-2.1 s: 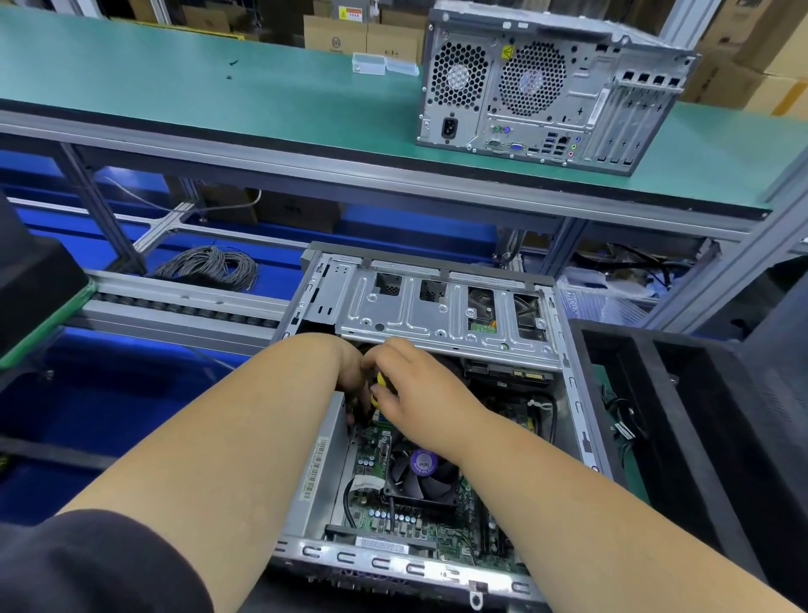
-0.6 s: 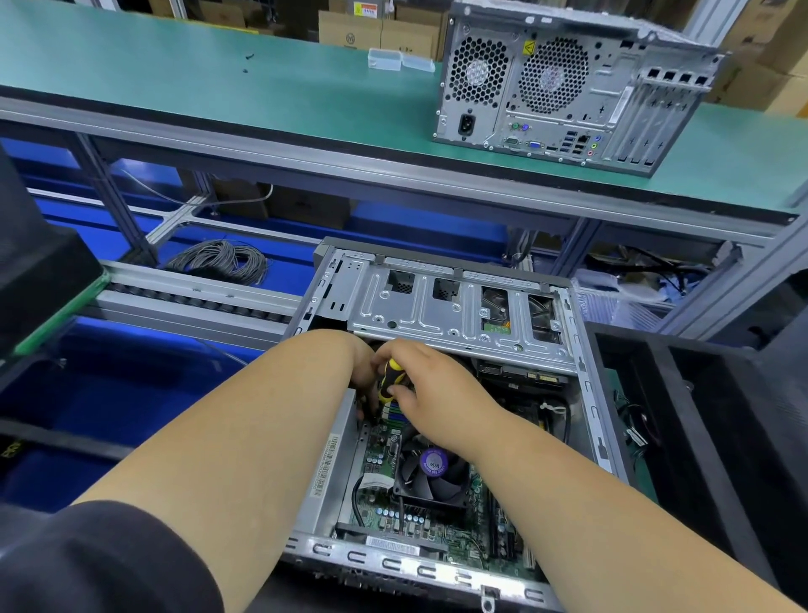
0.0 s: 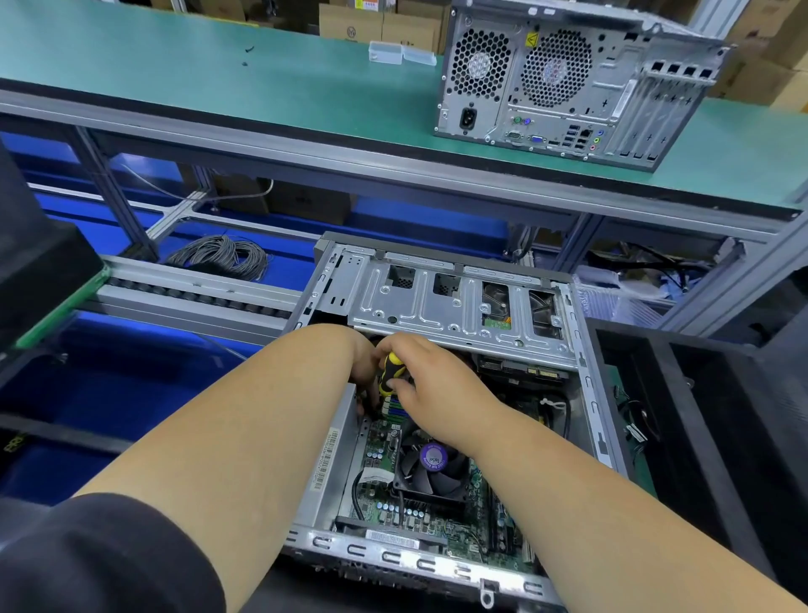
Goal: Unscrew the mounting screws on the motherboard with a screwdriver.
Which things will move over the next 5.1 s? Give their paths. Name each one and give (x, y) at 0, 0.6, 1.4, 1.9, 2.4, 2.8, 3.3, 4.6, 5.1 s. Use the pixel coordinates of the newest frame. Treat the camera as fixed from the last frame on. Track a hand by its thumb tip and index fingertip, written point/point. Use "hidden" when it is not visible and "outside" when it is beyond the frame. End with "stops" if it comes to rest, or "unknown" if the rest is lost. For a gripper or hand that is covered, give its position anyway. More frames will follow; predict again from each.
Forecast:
left hand: (366, 410)/(368, 406) (366, 403)/(368, 396) (371, 416)/(371, 409) (373, 412)/(373, 402) (371, 414)/(371, 407) (368, 417)/(367, 415) (370, 410)/(367, 407) (372, 416)/(366, 409) (371, 390)/(364, 383)
right hand: (392, 378)/(377, 353) (393, 379)/(378, 358) (388, 370)/(382, 343) (387, 369)/(381, 348) (389, 371)/(380, 351) (392, 368)/(382, 350) (398, 370)/(382, 356) (404, 373)/(382, 360) (376, 375)/(384, 359)

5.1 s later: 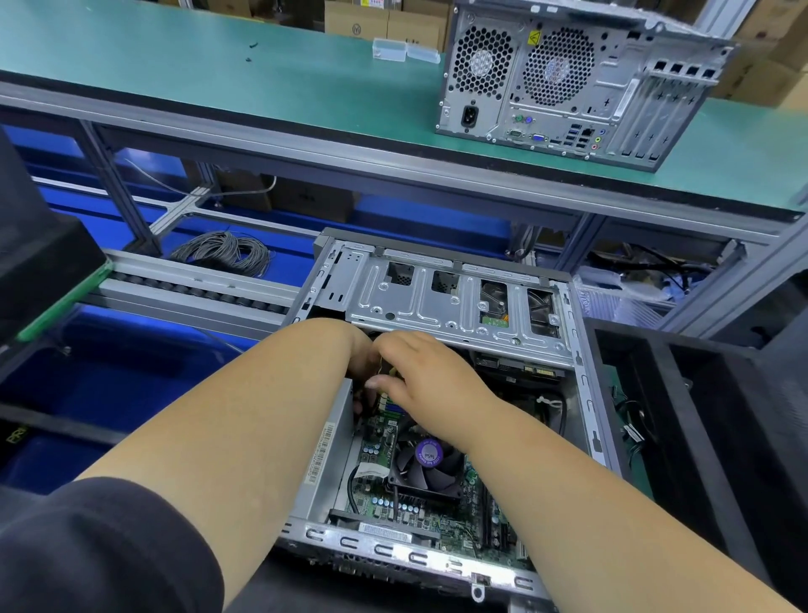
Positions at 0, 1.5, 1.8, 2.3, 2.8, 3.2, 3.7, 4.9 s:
yellow and black screwdriver: (384, 372) (380, 372) (383, 372) (387, 369) (389, 367) (386, 371) (388, 371) (407, 354)
left hand: (368, 386)/(361, 379) (363, 381)/(355, 379) (363, 395)/(361, 406) (363, 403)/(364, 410) (366, 401)/(366, 409) (361, 399)/(364, 412) (362, 405)/(368, 413) (366, 393)/(365, 409)
right hand: (372, 371)/(381, 355) (375, 377)/(365, 344) (386, 369)/(372, 342) (398, 366)/(375, 337) (387, 362)/(379, 339) (384, 366)/(378, 347) (385, 368)/(379, 347) (407, 342)/(402, 324)

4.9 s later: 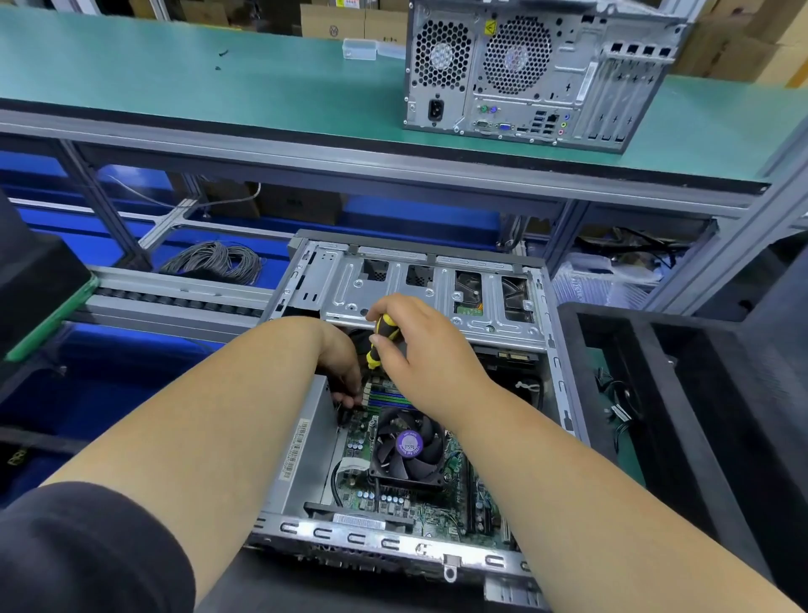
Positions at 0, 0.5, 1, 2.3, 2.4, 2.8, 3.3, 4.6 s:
yellow and black screwdriver: (377, 348) (491, 296) (727, 371) (690, 393) (643, 393) (511, 400) (418, 415) (335, 456)
left hand: (348, 390)/(349, 405) (392, 375)/(401, 389) (593, 443)/(588, 439) (551, 413)/(567, 414) (512, 411)/(524, 415) (408, 413)/(414, 413) (380, 387)/(384, 386) (354, 360)/(363, 378)
right hand: (377, 336)/(371, 318) (500, 265)/(506, 245) (749, 346)/(771, 343) (701, 374)/(721, 375) (658, 374)/(674, 374) (515, 375)/(526, 374) (409, 399)/(411, 380) (327, 458)/(318, 440)

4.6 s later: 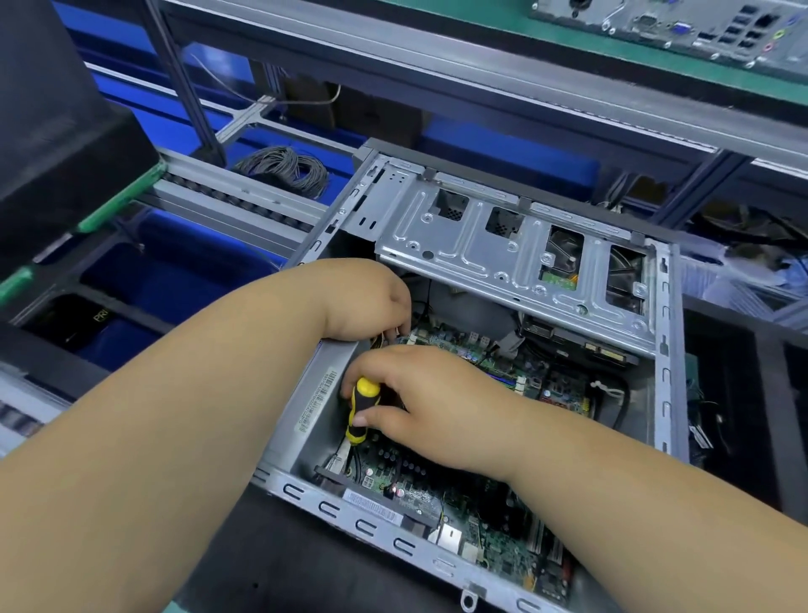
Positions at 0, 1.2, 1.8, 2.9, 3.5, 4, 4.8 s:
yellow and black screwdriver: (361, 417) (362, 424) (359, 435) (360, 430) (366, 429) (365, 428) (366, 420)
right hand: (352, 418)/(345, 394) (336, 429)/(352, 395) (370, 431)/(343, 417) (342, 438)/(346, 402) (351, 426)/(359, 401) (348, 427)/(364, 394) (369, 407)/(348, 392)

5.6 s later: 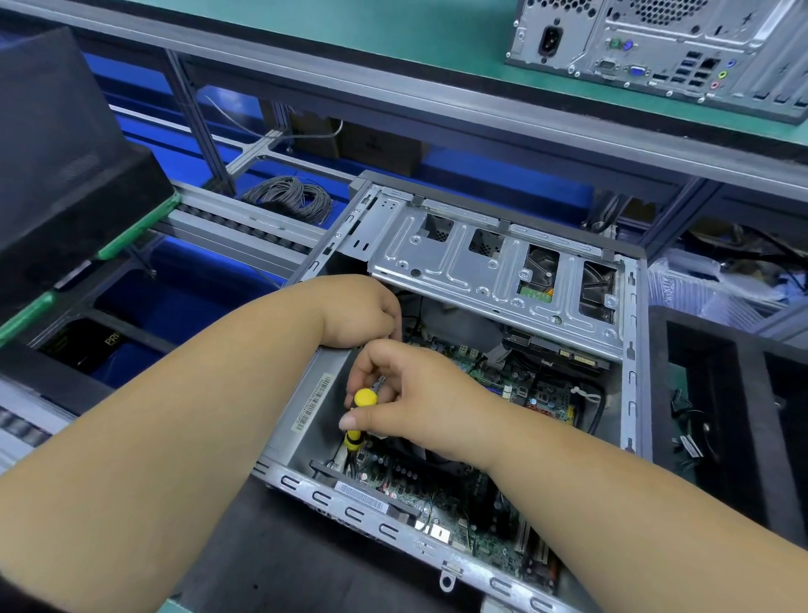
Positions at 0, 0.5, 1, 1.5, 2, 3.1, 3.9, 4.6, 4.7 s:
right hand: (338, 426)/(350, 394) (338, 423)/(344, 389) (339, 423)/(352, 383) (340, 420)/(347, 388) (340, 427)/(350, 388) (340, 428)/(350, 393) (362, 428)/(336, 412) (359, 415)/(342, 397) (359, 420)/(343, 400)

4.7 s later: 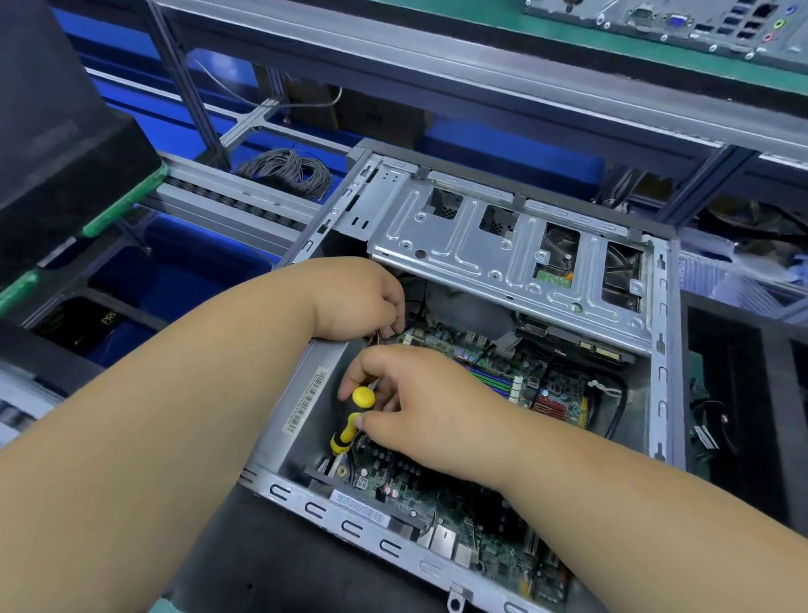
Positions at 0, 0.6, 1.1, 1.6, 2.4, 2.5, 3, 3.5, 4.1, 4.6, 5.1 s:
yellow and black screwdriver: (348, 427) (370, 385) (594, 289) outside outside outside (664, 448) (565, 523) (533, 529) (530, 532) (532, 540)
left hand: (386, 312)/(406, 332) (393, 311)/(400, 327) (451, 273)/(459, 328) (570, 419)/(584, 422) outside outside (517, 466)/(529, 463) (520, 463)/(515, 453) (512, 457)/(526, 452) (508, 453)/(528, 452) (511, 447)/(520, 447)
right hand: (358, 418)/(340, 396) (386, 367)/(372, 345) (689, 256)/(687, 211) outside outside outside (673, 414)/(681, 405) (553, 497)/(545, 475) (521, 521)/(511, 497) (524, 531)/(508, 502) (537, 538)/(500, 515)

